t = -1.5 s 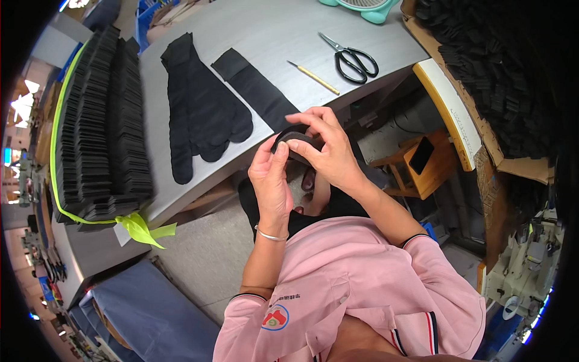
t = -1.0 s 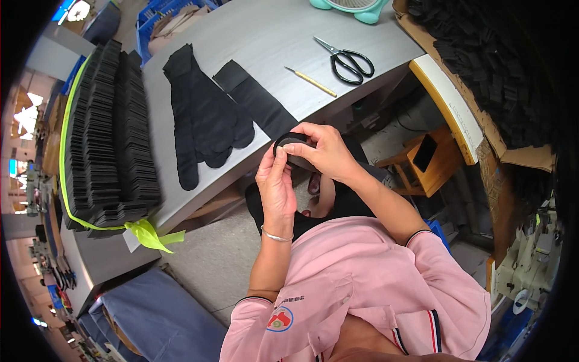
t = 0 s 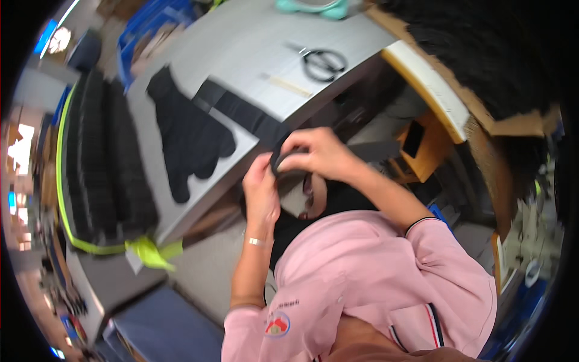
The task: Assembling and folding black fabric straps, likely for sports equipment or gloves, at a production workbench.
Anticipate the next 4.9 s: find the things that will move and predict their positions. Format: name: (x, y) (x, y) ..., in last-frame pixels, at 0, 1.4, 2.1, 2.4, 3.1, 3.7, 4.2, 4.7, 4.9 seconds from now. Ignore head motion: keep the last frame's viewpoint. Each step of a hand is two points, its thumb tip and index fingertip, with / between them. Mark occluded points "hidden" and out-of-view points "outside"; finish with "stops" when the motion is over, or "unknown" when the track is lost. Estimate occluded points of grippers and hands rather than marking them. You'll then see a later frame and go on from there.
black fabric strap sleeve: (251, 118) (249, 131) (250, 130) (247, 135) (250, 133) (251, 133) (250, 137) (259, 134) (259, 132)
gray foam insert strip: (351, 154) (341, 162) (346, 167) (340, 167) (332, 167) (321, 176) (323, 186) (325, 188) (331, 179)
left hand: (277, 162)/(278, 156) (269, 163)/(266, 163) (273, 161)/(270, 162) (267, 169)/(268, 171) (282, 166)/(285, 166) (280, 165)/(283, 166) (283, 171)/(284, 172) (288, 165)/(284, 166) (290, 162)/(290, 163)
right hand: (285, 166)/(287, 157) (274, 171)/(276, 163) (279, 171)/(280, 166) (278, 177)/(280, 172) (294, 171)/(296, 165) (289, 170)/(291, 165) (293, 176)/(299, 172) (299, 166)/(308, 162) (305, 162)/(313, 155)

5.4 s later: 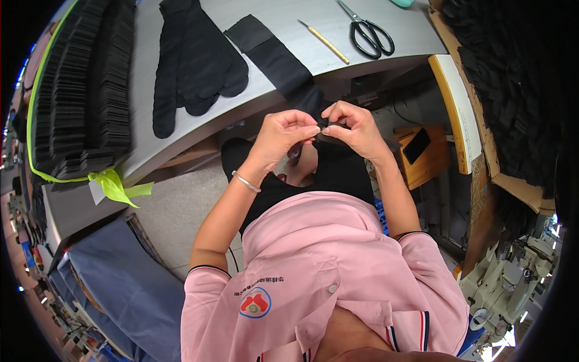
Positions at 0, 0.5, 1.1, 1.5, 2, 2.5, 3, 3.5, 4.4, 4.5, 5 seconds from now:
black fabric strap sleeve: (289, 77) (292, 77) (295, 76) (289, 80) (293, 79) (282, 80) (283, 72) (285, 62) (294, 73) (291, 71) (275, 65)
gray foam insert strip: (344, 154) (345, 162) (337, 158) (339, 154) (342, 157) (330, 161) (345, 161) (342, 149) (329, 164) (331, 159) (323, 148)
left hand: (314, 130)/(313, 125) (323, 130)/(317, 127) (322, 122)/(321, 123) (325, 124)/(324, 122) (329, 120)/(324, 125) (328, 111)/(337, 112) (326, 89)/(343, 103) (334, 85)/(335, 105) (328, 106)/(338, 112) (320, 97)/(332, 102) (299, 80)/(316, 85)
right hand: (325, 132)/(333, 127) (332, 121)/(334, 115) (337, 121)/(339, 116) (338, 115)/(338, 107) (342, 110)/(344, 111) (335, 116)/(341, 107) (334, 95)/(336, 79) (335, 85)/(343, 93) (327, 137)/(320, 109) (330, 136)/(321, 109) (326, 139)/(312, 108)

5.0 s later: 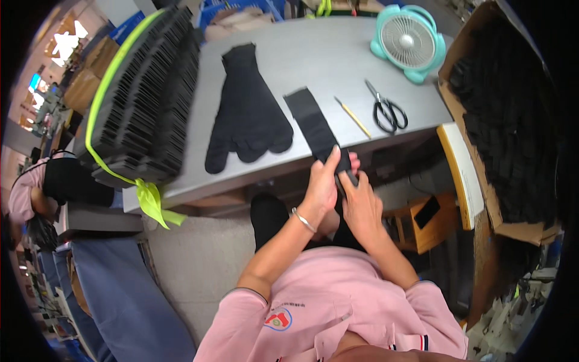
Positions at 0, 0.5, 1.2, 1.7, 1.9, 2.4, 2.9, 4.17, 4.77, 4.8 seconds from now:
black fabric strap sleeve: (318, 134) (320, 126) (314, 114) (316, 122) (317, 127) (320, 128) (319, 131) (326, 136) (313, 124) (313, 124)
gray foam insert strip: (347, 206) (351, 195) (355, 185) (356, 192) (355, 197) (361, 196) (357, 198) (358, 196) (346, 176) (347, 173)
left hand: (336, 148)/(348, 154) (346, 147)/(358, 158) (328, 138)/(343, 148) (332, 143)/(345, 149) (340, 157)/(349, 164) (344, 158)/(356, 167) (344, 158)/(355, 168) (344, 160)/(356, 170) (322, 132)/(335, 141) (320, 131)/(333, 140)
right hand: (351, 200)/(343, 173) (348, 183)/(345, 167) (349, 188)/(340, 160) (349, 191)/(344, 173) (344, 182)/(344, 177) (352, 185)/(347, 168) (348, 185)/(348, 181) (346, 190)/(345, 181) (340, 180)/(342, 176) (341, 181)/(343, 176)

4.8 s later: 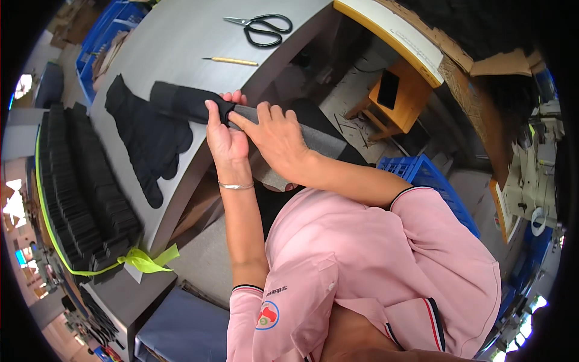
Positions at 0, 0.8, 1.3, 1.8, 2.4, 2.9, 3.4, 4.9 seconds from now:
black fabric strap sleeve: (192, 103) (215, 104) (210, 101) (221, 99) (226, 107) (236, 120) (233, 115) (230, 121)
gray foam insert strip: (258, 118) (261, 120) (253, 122) (261, 135) (263, 140) (270, 155) (270, 154) (276, 176)
left hand: (204, 102)/(223, 98) (227, 105)/(243, 105) (227, 104)/(246, 102) (239, 109)/(252, 108) (232, 115)/(251, 109) (250, 138)/(271, 130) (215, 138)/(253, 115) (237, 141)/(256, 132)
right hand: (258, 129)/(256, 123) (273, 139)/(267, 132) (261, 147)/(258, 127) (187, 74)/(200, 77) stops

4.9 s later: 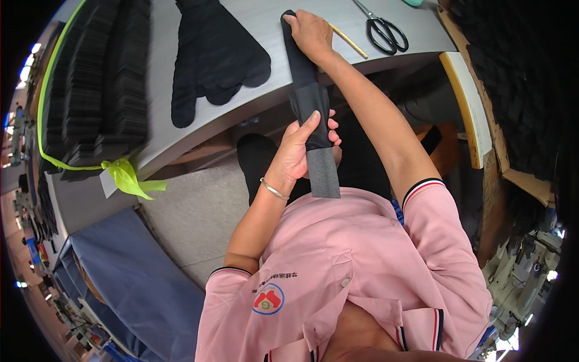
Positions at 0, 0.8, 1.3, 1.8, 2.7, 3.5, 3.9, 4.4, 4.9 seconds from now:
black fabric strap sleeve: (307, 86) (306, 78) (283, 57) (283, 52) (309, 57) (305, 87) (301, 81) stops
gray foam insert strip: (321, 161) (329, 158) (330, 129) (330, 133) (347, 132) hidden hidden hidden hidden
left hand: (313, 109)/(330, 112) (328, 105)/(334, 103) (316, 79)/(322, 78) (318, 84)/(326, 82) (336, 108)/(346, 112) (352, 186)/(359, 176) (314, 139)/(297, 130) (306, 150)/(294, 139) (326, 134)/(327, 133)
right hand: (284, 18)/(298, 25) (281, 6)/(295, 11) (341, 121)/(341, 118) (341, 111)/(339, 99) (284, 9)/(301, 17) (277, 7)/(290, 16) (278, 6)/(290, 16) (282, 4)/(290, 12) (276, 62)/(276, 34)

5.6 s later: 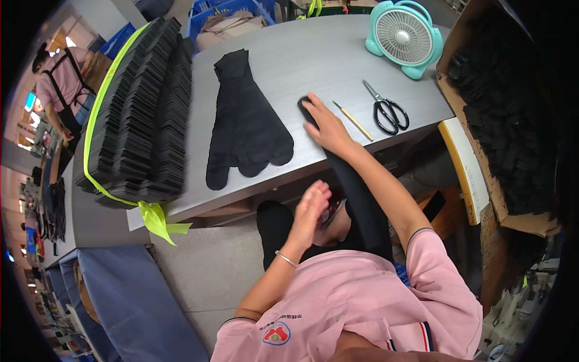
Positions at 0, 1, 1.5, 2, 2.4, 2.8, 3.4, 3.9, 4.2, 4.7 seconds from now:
black fabric strap sleeve: (347, 176) (285, 206) (307, 218) (309, 217) (316, 218) (309, 215) (315, 219) (325, 217) (320, 219) (326, 220)
wooden-handled awl: (355, 121) (348, 124) (338, 200) (350, 201) (343, 207) (331, 205) (355, 199) (353, 210) (362, 209) (357, 209)
left hand: (317, 192)/(321, 183) (269, 181)/(269, 168) (289, 195)/(291, 181) (307, 197)/(304, 184) (307, 200)/(303, 188) (291, 194)/(290, 182) (313, 205)/(304, 189) (313, 201)/(317, 188) (317, 204)/(319, 192) (320, 202)/(317, 191)
right hand: (307, 126)/(306, 103) (340, 123)/(339, 116) (321, 196)/(314, 186) (323, 202)/(323, 195) (327, 196)/(326, 191) (310, 209)/(315, 195) (341, 201)/(334, 192) (339, 204)/(337, 195) (343, 208)/(340, 201) (338, 203)/(335, 193)

